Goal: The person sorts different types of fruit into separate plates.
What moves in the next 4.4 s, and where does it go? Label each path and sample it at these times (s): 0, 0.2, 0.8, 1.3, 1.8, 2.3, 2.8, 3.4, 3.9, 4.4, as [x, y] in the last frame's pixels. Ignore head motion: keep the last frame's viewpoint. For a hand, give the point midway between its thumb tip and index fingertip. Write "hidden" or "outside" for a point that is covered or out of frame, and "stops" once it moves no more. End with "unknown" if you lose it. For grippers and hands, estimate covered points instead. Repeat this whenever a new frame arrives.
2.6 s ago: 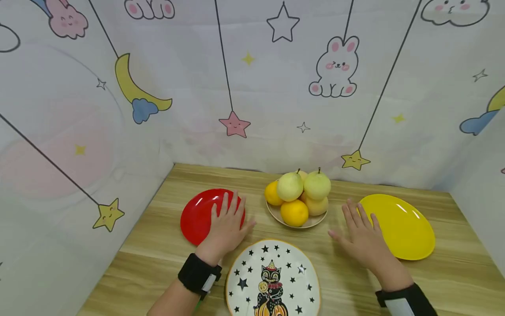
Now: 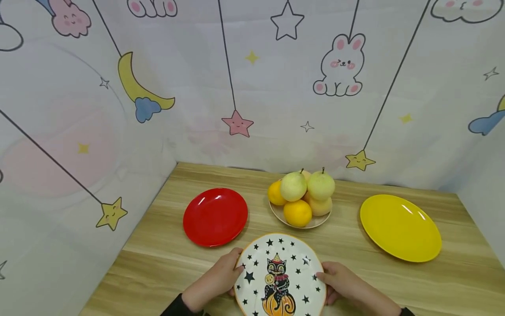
left hand: [241, 257] [242, 255] [244, 251] [244, 249] [245, 249] [240, 246] [187, 212] [182, 213] stops
right hand: [308, 274] [309, 270] [311, 265] [311, 264] [311, 263] [319, 263] [330, 270] [311, 278] stops

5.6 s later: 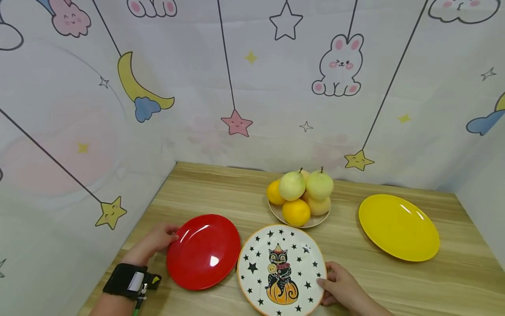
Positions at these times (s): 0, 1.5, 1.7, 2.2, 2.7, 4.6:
red plate: [204, 251] [201, 261] stops

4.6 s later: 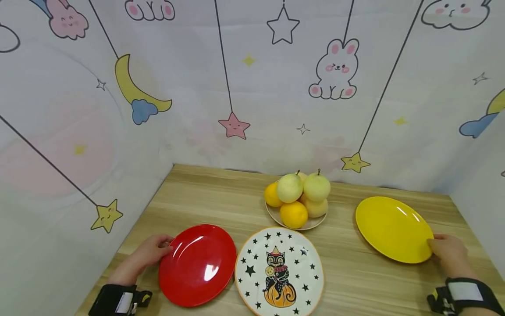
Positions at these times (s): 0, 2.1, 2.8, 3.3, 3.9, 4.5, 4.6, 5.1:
yellow plate: [395, 230] [377, 276] [368, 280] [371, 284] stops
right hand: [424, 240] [404, 268] [393, 271] [396, 280] [398, 287] stops

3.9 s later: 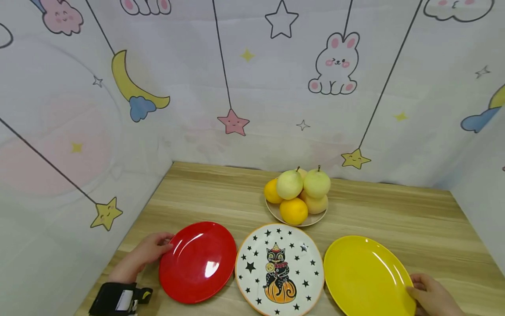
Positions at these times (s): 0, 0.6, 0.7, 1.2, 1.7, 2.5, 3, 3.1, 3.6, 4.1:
right hand: [398, 283] [396, 283] [396, 284] [395, 282] [403, 254] [356, 199] [327, 184] [321, 181] [304, 177] [304, 177]

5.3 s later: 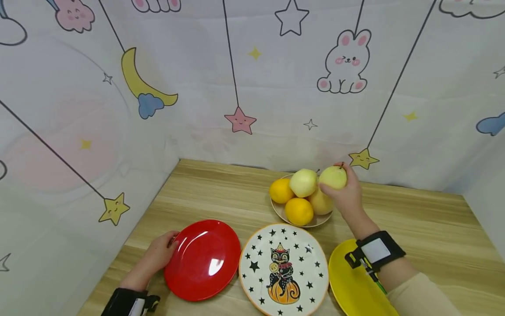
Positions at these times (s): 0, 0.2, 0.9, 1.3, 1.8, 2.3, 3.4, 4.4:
pale green pear: [333, 179] [330, 178] [281, 187] [246, 199] [215, 219] [210, 237] [206, 243] [206, 243]
right hand: [322, 175] [319, 174] [270, 185] [234, 197] [205, 217] [198, 239] stops

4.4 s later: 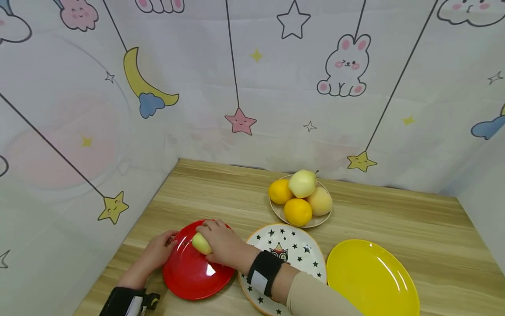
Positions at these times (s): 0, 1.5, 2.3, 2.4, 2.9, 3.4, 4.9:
pale green pear: [205, 242] [202, 229] stops
right hand: [197, 242] [245, 187] [278, 172] [278, 173] [279, 174] [281, 178] [284, 181]

